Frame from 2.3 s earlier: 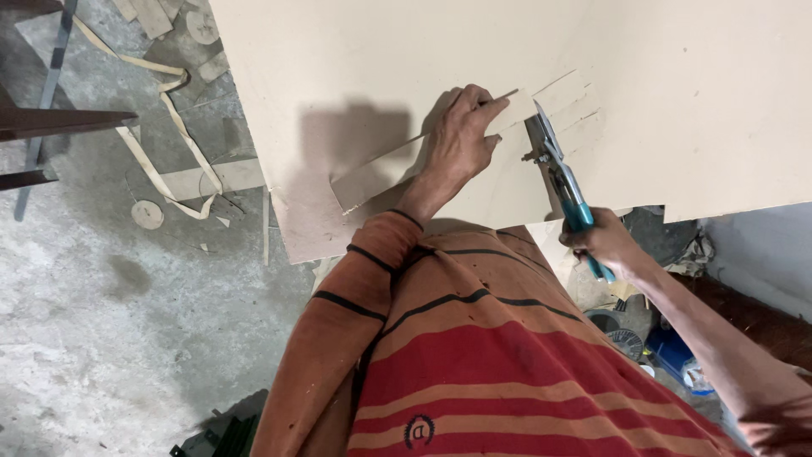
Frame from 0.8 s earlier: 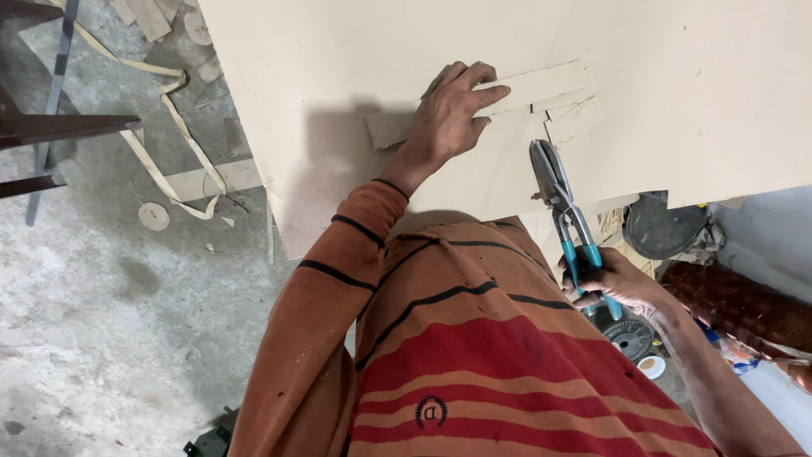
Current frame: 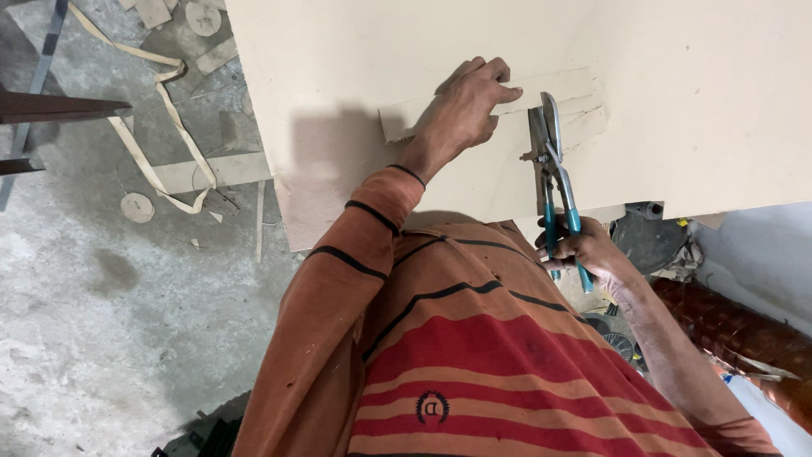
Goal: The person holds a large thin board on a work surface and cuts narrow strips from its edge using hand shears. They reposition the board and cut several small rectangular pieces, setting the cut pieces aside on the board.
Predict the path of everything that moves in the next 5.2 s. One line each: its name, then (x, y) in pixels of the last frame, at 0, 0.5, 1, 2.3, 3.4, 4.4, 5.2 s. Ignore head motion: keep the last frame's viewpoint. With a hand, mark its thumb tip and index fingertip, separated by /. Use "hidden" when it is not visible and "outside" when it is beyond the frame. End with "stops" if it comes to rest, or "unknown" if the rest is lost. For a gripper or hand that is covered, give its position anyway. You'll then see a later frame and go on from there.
teal-handled metal shears: (557, 182) (551, 181) (550, 177) (539, 241) (586, 201) (557, 199) (536, 202)
beige board strip: (486, 105) (486, 118) (488, 124) (552, 112) (544, 107) (538, 119) (489, 138)
left hand: (484, 122)/(519, 95) (489, 133)/(519, 110) (483, 136)/(516, 115) (539, 134)/(547, 95) (532, 133)/(539, 94) (507, 149)/(518, 109) (486, 160)/(494, 118)
right hand: (559, 248)/(544, 225) (544, 241)/(542, 230) (542, 229)/(543, 224) (542, 299)/(536, 283) (594, 268)/(578, 241) (568, 270)/(551, 237) (552, 266)/(537, 245)

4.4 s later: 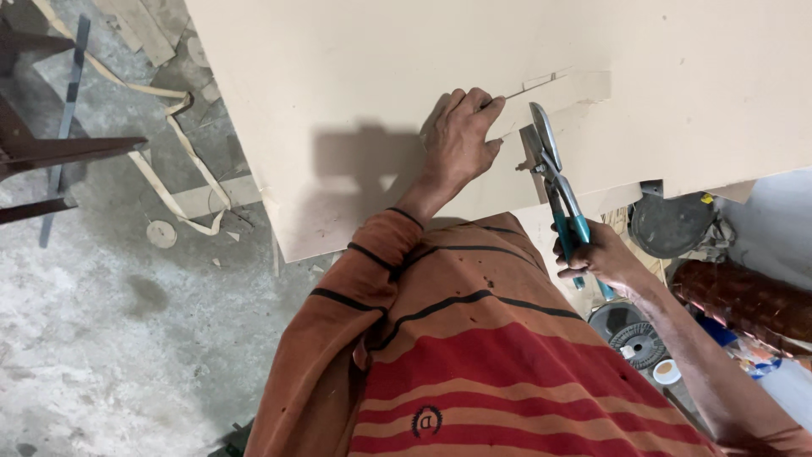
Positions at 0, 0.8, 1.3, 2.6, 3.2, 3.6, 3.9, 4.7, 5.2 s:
teal-handled metal shears: (557, 190) (537, 196) (535, 198) (539, 196) (544, 215) (523, 203) (514, 197) (509, 204) (507, 204)
beige board strip: (523, 112) (476, 136) (478, 138) (440, 131) (460, 126) (465, 132) (465, 129) (465, 137) (467, 136)
left hand: (495, 146)/(500, 104) (475, 159)/(478, 116) (474, 161)/(479, 118) (464, 141)/(448, 90) (455, 154)/(437, 118) (467, 154)/(458, 112) (455, 158)/(448, 119) (455, 170)/(447, 131) (454, 176)/(442, 134)
right hand: (574, 262)/(555, 230) (559, 260)/(542, 240) (557, 262)/(538, 240) (549, 254)/(552, 249) (566, 274)/(557, 257) (552, 261)/(533, 236) (545, 252)/(527, 236) (528, 247)/(514, 241) (527, 253)/(520, 246)

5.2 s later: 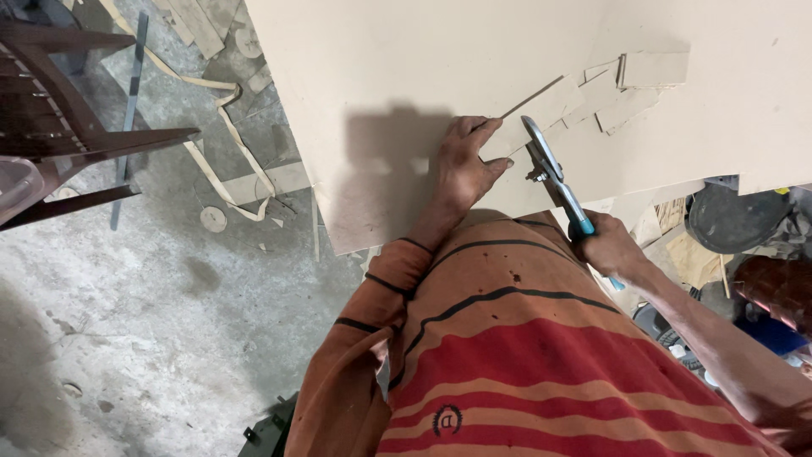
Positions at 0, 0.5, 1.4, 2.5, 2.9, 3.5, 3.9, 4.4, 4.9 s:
teal-handled metal shears: (561, 193) (558, 182) (562, 194) (554, 219) (557, 201) (550, 194) (547, 193) (553, 189) (557, 186)
beige board strip: (523, 122) (518, 115) (483, 122) (509, 110) (511, 109) (505, 109) (506, 111) (507, 121) (509, 132)
left hand: (507, 164)/(496, 121) (503, 134)/(496, 124) (484, 134)/(480, 122) (512, 114)/(493, 120) (516, 118)/(500, 124) (507, 119)/(500, 111) (507, 124)/(499, 118) (508, 131)/(500, 133) (512, 140)/(505, 144)
right hand: (581, 244)/(573, 237) (582, 242)/(569, 221) (586, 254)/(572, 245) (580, 281)/(572, 255) (569, 268)/(556, 232) (562, 265)/(543, 231) (547, 257)/(541, 250) (562, 258)/(548, 237) (565, 251)/(548, 233)

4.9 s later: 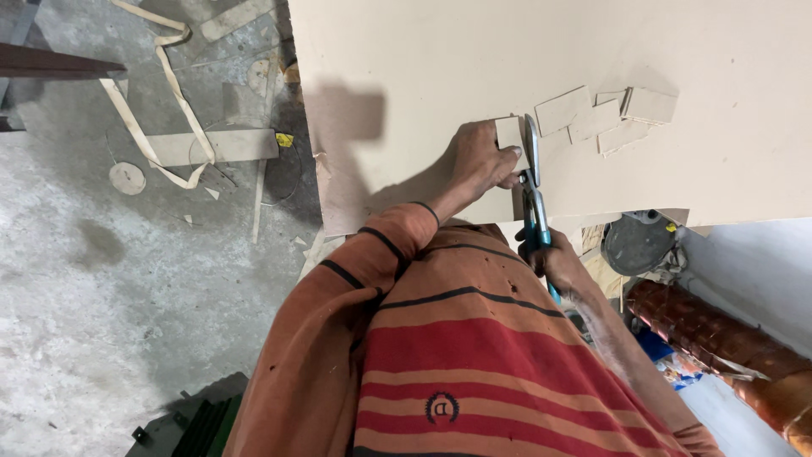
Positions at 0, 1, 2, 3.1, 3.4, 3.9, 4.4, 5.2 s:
teal-handled metal shears: (534, 199) (525, 188) (511, 182) (471, 106) (491, 121) (496, 124) (488, 151) (486, 159)
beige board strip: (511, 141) (511, 141) (500, 186) (378, 128) (433, 97) (427, 69) (452, 88) (452, 95)
left hand: (514, 149)/(505, 152) (515, 146)/(510, 139) (498, 188)/(502, 182) (379, 126)/(376, 144) (434, 108)/(419, 120) (428, 64)/(431, 70) (453, 91)/(436, 99) (453, 95)/(448, 110)
right hand: (534, 261)/(519, 242) (516, 243)/(514, 237) (518, 241)/(510, 230) (517, 165)/(508, 156) (540, 200)/(527, 182) (530, 210)/(513, 184) (520, 239)/(503, 211) (496, 250)/(488, 199)

